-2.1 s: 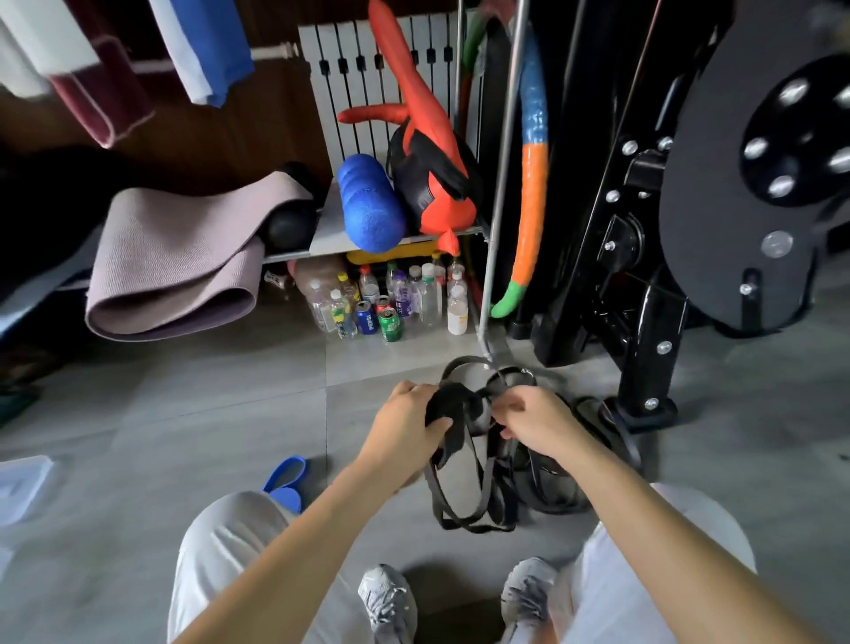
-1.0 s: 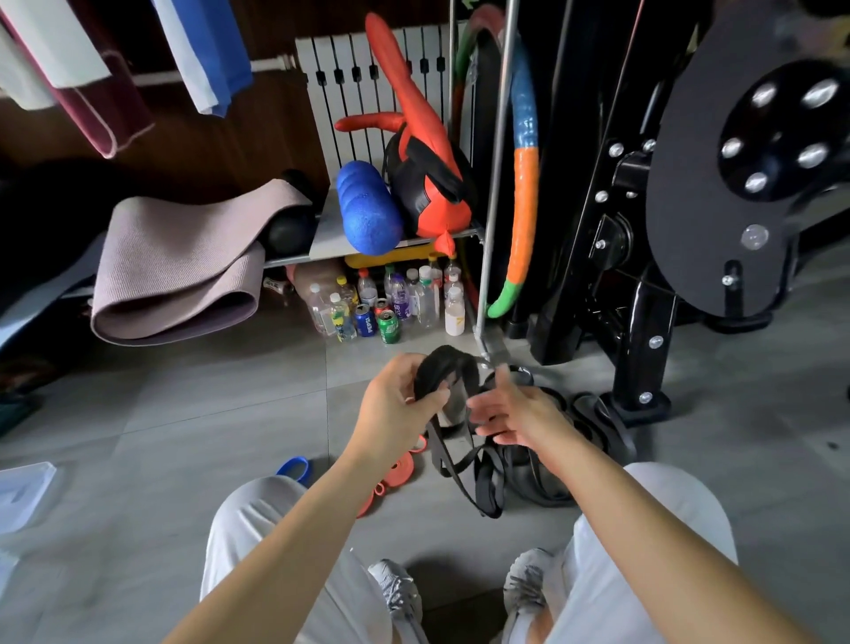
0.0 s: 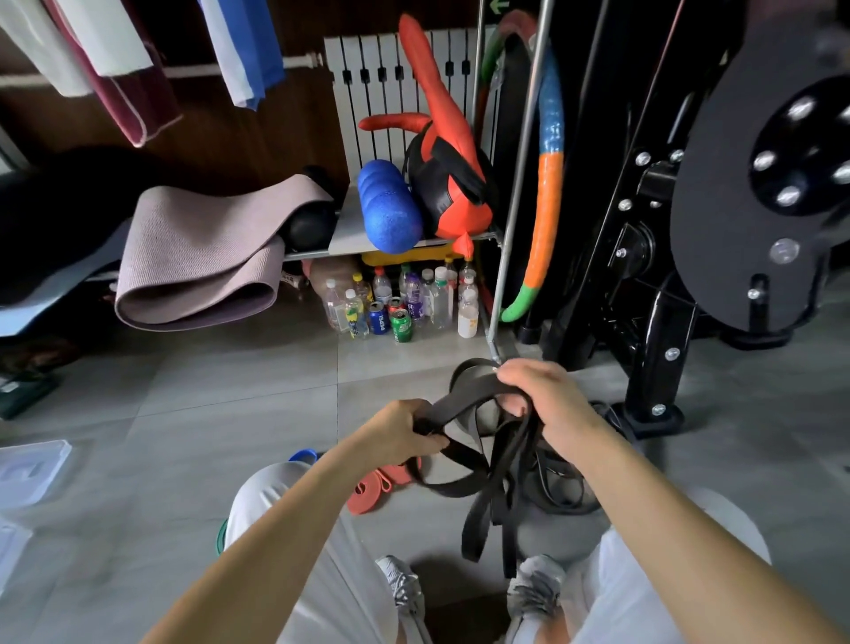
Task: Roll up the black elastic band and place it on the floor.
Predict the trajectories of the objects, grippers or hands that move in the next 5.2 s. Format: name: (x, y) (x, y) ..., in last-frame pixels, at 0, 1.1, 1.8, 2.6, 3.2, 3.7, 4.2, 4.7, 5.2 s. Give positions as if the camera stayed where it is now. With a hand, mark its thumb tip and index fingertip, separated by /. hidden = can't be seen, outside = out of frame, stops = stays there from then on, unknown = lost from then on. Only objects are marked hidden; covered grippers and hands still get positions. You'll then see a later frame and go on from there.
black elastic band: (481, 438) (440, 470) (436, 459) (444, 493) (425, 474) (441, 475) (450, 466) (453, 484) (452, 479)
left hand: (444, 442)/(440, 431) (452, 476)/(448, 468) (422, 456)/(437, 435) (442, 510)/(438, 477) (425, 491)/(422, 460) (435, 498)/(433, 460) (440, 479)/(438, 455) (452, 503)/(453, 447) (450, 494)/(454, 469)
right hand: (490, 370)/(507, 396) (446, 493)/(439, 461) (432, 489)/(427, 461) (438, 497)/(414, 490) (428, 497)/(426, 487) (437, 497)/(439, 478) (461, 497)/(459, 478) (449, 498)/(445, 485) (446, 501)/(438, 470)

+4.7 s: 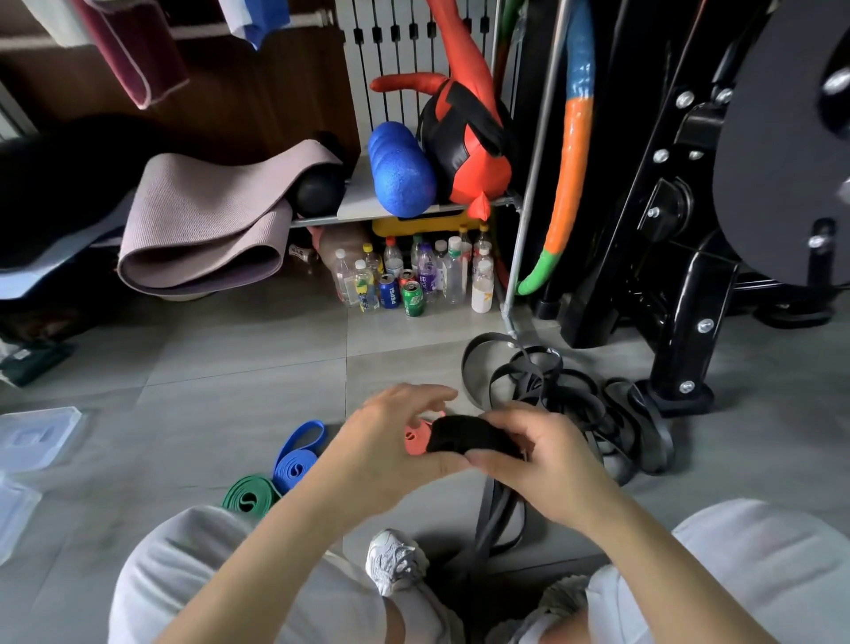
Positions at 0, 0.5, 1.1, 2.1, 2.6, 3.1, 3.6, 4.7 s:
black elastic band: (467, 436) (467, 427) (456, 410) (460, 421) (452, 392) (467, 416) (466, 407) (437, 401)
left hand: (466, 457)/(467, 395) (464, 445)/(470, 414) (450, 431)/(452, 404) (457, 437)/(445, 393) (444, 408)/(437, 369) (454, 420)/(460, 354) (453, 416)/(452, 369) (430, 419)/(410, 360)
right hand: (462, 452)/(459, 434) (460, 452)/(451, 418) (464, 443)/(463, 415) (464, 447)/(461, 425) (464, 428)/(468, 396) (476, 437)/(470, 405) (492, 436)/(491, 395) (457, 434)/(459, 393)

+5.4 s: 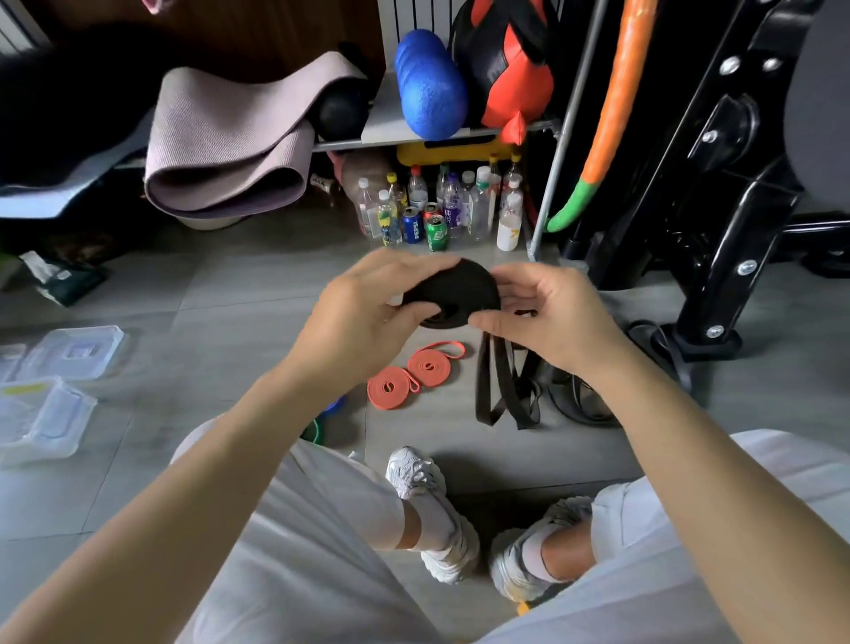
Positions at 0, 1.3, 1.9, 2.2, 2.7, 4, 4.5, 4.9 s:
black elastic band: (452, 293) (430, 246) (455, 301) (456, 290) (478, 266) (497, 223) (494, 276) (480, 249)
left hand: (425, 303)/(450, 248) (417, 255)/(423, 186) (445, 302)/(484, 247) (437, 296)/(461, 237) (466, 277)/(453, 228) (480, 237)/(480, 180) (482, 286)/(503, 235) (470, 271)/(464, 201)
right hand: (466, 322)/(467, 276) (453, 276)/(454, 234) (463, 302)/(463, 272) (486, 327)/(484, 290) (500, 289)/(501, 256) (517, 241)/(516, 201) (502, 283)/(501, 245) (499, 260)/(500, 228)

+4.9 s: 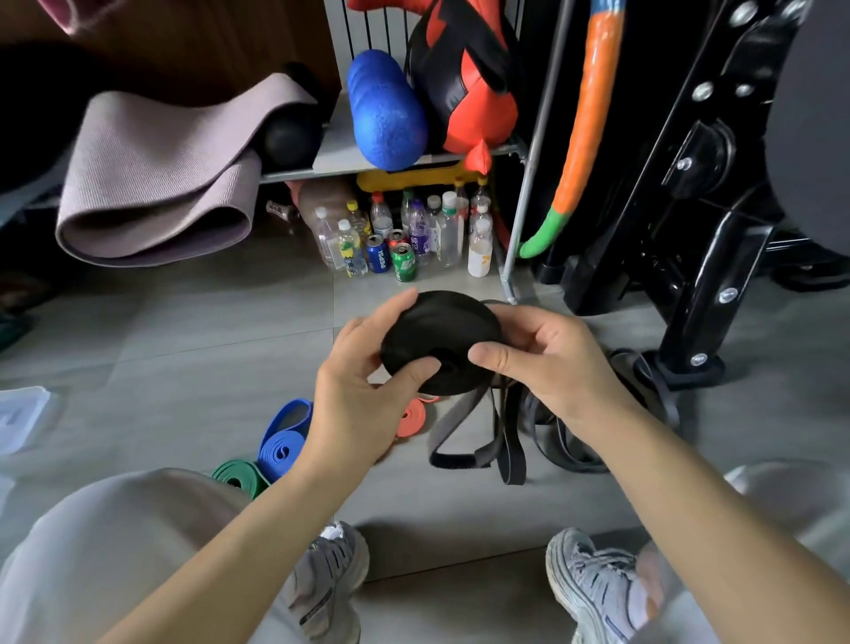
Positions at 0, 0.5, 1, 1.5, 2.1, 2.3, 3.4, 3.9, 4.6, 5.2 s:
black elastic band: (442, 343) (464, 402) (447, 352) (462, 401) (453, 363) (450, 347) (458, 343) (461, 403) (461, 363) (447, 338)
left hand: (432, 362)/(418, 289) (447, 399)/(475, 349) (423, 361)/(433, 305) (454, 416)/(482, 351) (429, 363)/(444, 312) (418, 351)/(416, 298) (428, 353)/(426, 293) (447, 407)/(481, 364) (438, 369)/(438, 314) (422, 346)/(403, 295)
right hand: (468, 357)/(467, 315) (456, 404)/(455, 366) (474, 382)/(478, 356) (460, 413)/(466, 394) (493, 390)/(487, 353) (493, 380)/(485, 343) (497, 357)/(497, 319) (469, 401)/(466, 383) (505, 354)/(520, 333) (510, 347)/(509, 333)

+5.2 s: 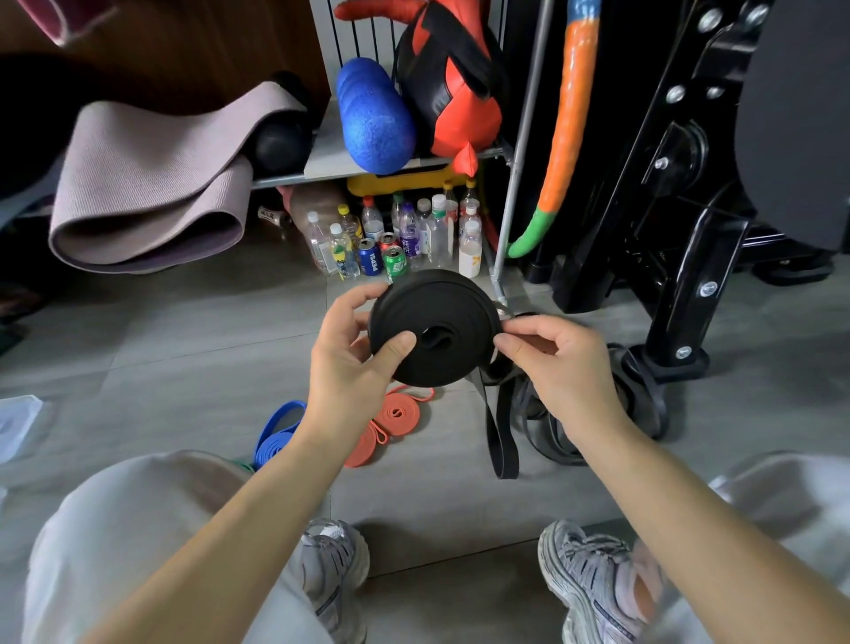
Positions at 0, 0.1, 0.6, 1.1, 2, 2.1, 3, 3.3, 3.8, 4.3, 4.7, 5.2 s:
black elastic band: (434, 328) (433, 324) (425, 340) (365, 249) (400, 477) (395, 477) (392, 477) (380, 487) (380, 484) (381, 486) (371, 489) (373, 485)
left hand: (411, 336)/(391, 286) (408, 332)/(384, 283) (399, 337)/(378, 295) (329, 257)/(338, 221) (385, 474)/(383, 472) (384, 472)/(381, 476) (381, 479)/(370, 472) (368, 492)/(357, 487) (369, 484)/(357, 483) (377, 494)/(376, 501) (367, 504)/(364, 506) (381, 463)/(369, 451)
right hand: (495, 336)/(493, 322) (492, 331)/(494, 319) (483, 334)/(490, 309) (423, 259)/(412, 244) (427, 475)/(422, 467) (419, 477)/(414, 466) (413, 465)/(412, 459) (396, 473)/(395, 465) (399, 467)/(402, 457) (386, 476)/(386, 456) (378, 477)/(377, 453) (447, 435)/(450, 421)

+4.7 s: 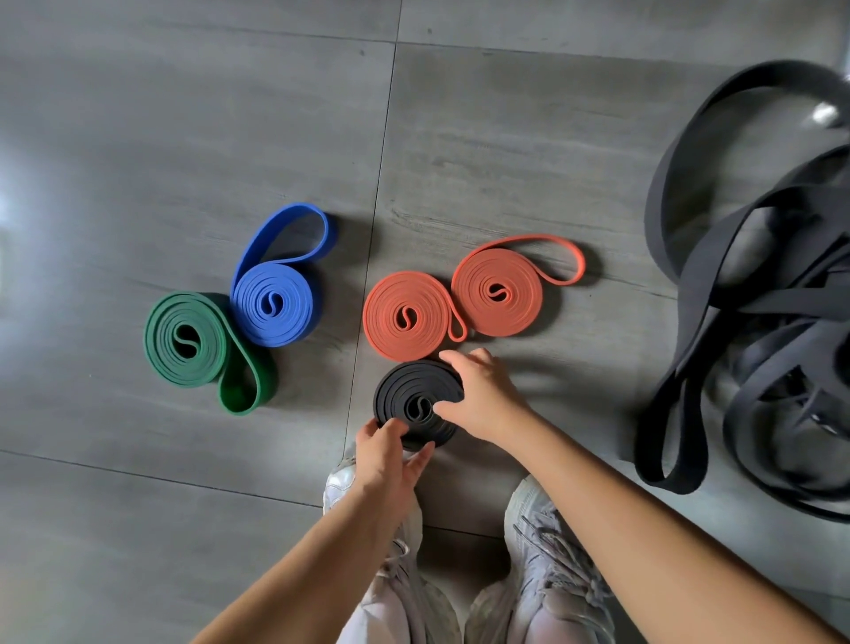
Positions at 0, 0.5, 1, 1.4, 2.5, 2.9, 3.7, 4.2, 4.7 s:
black elastic band: (418, 404) (423, 411) (441, 431) stops
black elastic band: (715, 272) (715, 272) (749, 309) hidden hidden hidden hidden hidden hidden
left hand: (408, 429)/(402, 417) (446, 380)/(429, 343) (517, 370)/(501, 357) unknown
right hand: (434, 400)/(441, 346) (580, 373)/(595, 345) (708, 412)/(725, 413) unknown

